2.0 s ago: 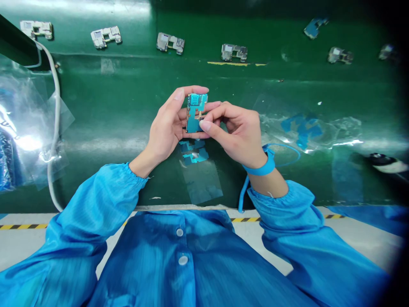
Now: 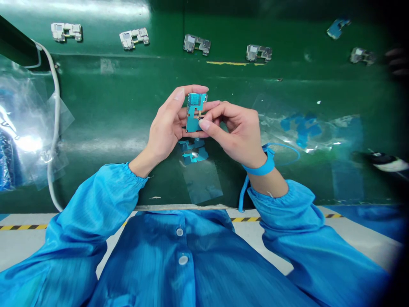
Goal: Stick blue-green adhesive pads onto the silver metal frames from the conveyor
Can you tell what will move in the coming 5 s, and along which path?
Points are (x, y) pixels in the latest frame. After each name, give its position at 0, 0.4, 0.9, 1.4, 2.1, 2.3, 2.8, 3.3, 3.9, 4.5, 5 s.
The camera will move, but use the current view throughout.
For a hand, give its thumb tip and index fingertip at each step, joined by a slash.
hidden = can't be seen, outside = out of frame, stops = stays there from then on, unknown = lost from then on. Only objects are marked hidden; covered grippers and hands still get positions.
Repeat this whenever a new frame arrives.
silver metal frame with blue-green pad: (196, 113) (196, 113) (197, 112) (202, 111) (210, 103) (211, 99) (214, 89) (219, 91) (208, 101) (206, 103) (213, 97)
left hand: (184, 86)/(207, 89) (182, 87)/(207, 89) (183, 88)/(207, 90) (194, 98)/(205, 93) (200, 106)/(205, 85) (198, 106)/(202, 88) (198, 114)/(196, 77) (204, 109)/(197, 85) (201, 100)/(198, 94) (199, 100)/(197, 94) (195, 102)/(202, 79)
right hand: (198, 125)/(205, 129) (198, 125)/(204, 129) (198, 126)/(205, 130) (198, 126)/(204, 129) (199, 122)/(204, 127) (205, 118)/(204, 127) (213, 110)/(209, 116) (201, 120)/(200, 127) (196, 126)/(203, 131) (194, 127)/(199, 131) (198, 120)/(204, 131)

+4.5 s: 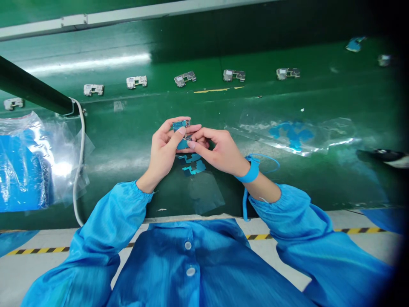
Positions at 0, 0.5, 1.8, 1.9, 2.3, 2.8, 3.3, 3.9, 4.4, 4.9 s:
silver metal frame with blue-green pad: (182, 135) (185, 132) (144, 66) stops
silver metal frame: (185, 78) (185, 78) (182, 70) (171, 83) (141, 115) (176, 127) (174, 128) (164, 131) (163, 126) (166, 126)
blue-green adhesive pad: (196, 168) (196, 168) (196, 168) (196, 168) (196, 168) (196, 168) (194, 153) (191, 123) (187, 124) (189, 126)
clear backing sheet with blue-green pads: (201, 181) (201, 181) (201, 181) (201, 181) (201, 181) (201, 181) (195, 169) (192, 177) stops
left hand: (187, 126)/(187, 120) (184, 128)/(189, 110) (173, 123)/(177, 111) (181, 124)/(178, 104) (157, 112)/(173, 97) (186, 122)/(193, 121) (183, 123)/(188, 118) (180, 119)/(189, 118) (192, 128)/(182, 122) (193, 131)/(181, 125)
right hand: (188, 145)/(193, 148) (189, 140)/(197, 148) (186, 63)/(187, 63) (182, 68)/(183, 74) (172, 130)/(177, 127) (197, 166)/(189, 158) (190, 154)/(186, 148) (196, 127)/(202, 123) (198, 129)/(201, 132) (206, 120)/(203, 125)

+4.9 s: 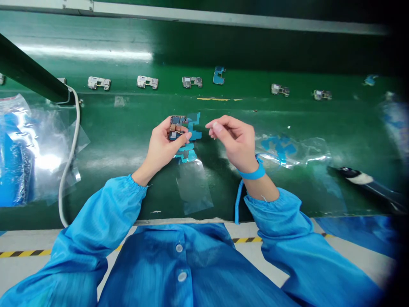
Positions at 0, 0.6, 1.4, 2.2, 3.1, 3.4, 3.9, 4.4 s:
silver metal frame: (178, 128) (179, 129) (183, 131) (189, 136) stops
blue-green adhesive pad: (194, 130) (195, 130) (199, 131) (190, 139) (189, 141) stops
left hand: (197, 135)/(184, 128) (197, 136)/(186, 126) (192, 126)/(186, 124) (183, 119)/(195, 121) (186, 120)/(196, 122) stops
right hand: (211, 126)/(206, 131) (205, 130)/(203, 129) (200, 136)/(205, 140) (194, 144)/(199, 147) stops

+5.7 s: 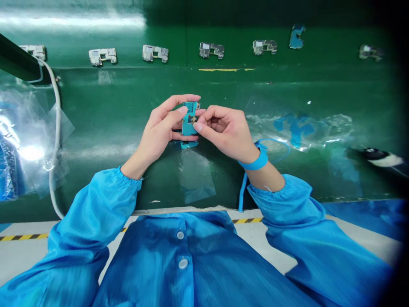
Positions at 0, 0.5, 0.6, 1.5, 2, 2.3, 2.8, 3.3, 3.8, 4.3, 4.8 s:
left hand: (190, 104)/(198, 98) (197, 112)/(197, 100) (196, 112)/(196, 100) (196, 117)/(198, 99) (196, 112)/(198, 99) (195, 114)/(197, 99) (194, 114)/(197, 99) (195, 115)/(198, 100) (190, 106)/(196, 100) stops

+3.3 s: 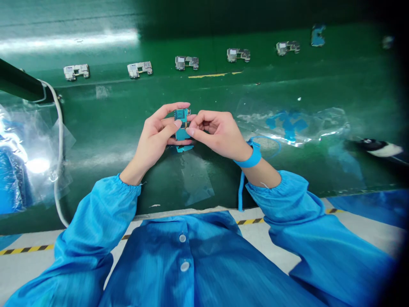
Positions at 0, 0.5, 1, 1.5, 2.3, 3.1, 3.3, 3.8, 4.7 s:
left hand: (185, 121)/(188, 106) (180, 113)/(187, 106) (177, 112)/(187, 104) (178, 113)/(188, 104) (178, 112)/(190, 104) (175, 112)/(188, 105) (176, 112)/(189, 104) (182, 121)/(188, 106) (185, 120)/(188, 106)

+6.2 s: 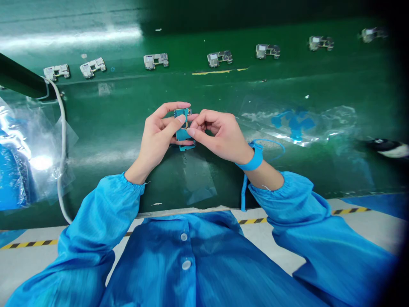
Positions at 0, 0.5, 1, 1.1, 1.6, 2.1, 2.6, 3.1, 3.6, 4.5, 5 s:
silver metal frame: (183, 124) (182, 126) (181, 119) (180, 117) (181, 121) (180, 123) (181, 120) (188, 30) (187, 34) stops
silver metal frame: (156, 61) (156, 61) (156, 61) (156, 61) (156, 61) (156, 61) (156, 61) (170, 48) (180, 39) (152, 106) (165, 110)
blue-green adhesive pad: (182, 127) (181, 128) (181, 122) (180, 120) (180, 122) (178, 125) (180, 121) (187, 32) (186, 36) stops
clear backing sheet with blue-green pads: (197, 173) (197, 173) (197, 173) (197, 173) (197, 173) (197, 173) (197, 173) (197, 173) (197, 173) (192, 157) (182, 167)
left hand: (186, 116)/(188, 107) (188, 116)/(186, 109) (185, 119)/(184, 101) (187, 122)/(182, 98) (189, 117)/(185, 104) (184, 114)/(184, 106) (188, 116)/(185, 102) (165, 104)/(163, 89) (161, 107)/(162, 93) (165, 105)/(156, 94) (175, 111)/(174, 96)
right hand: (182, 135)/(195, 135) (181, 138)/(193, 139) (190, 126)/(194, 132) (195, 120)/(196, 127) (183, 136)/(196, 140) (182, 137)/(193, 141) (185, 130)/(192, 139) (193, 38)/(201, 71) (186, 51)/(189, 41) (188, 144)/(180, 134) (197, 163)/(184, 163)

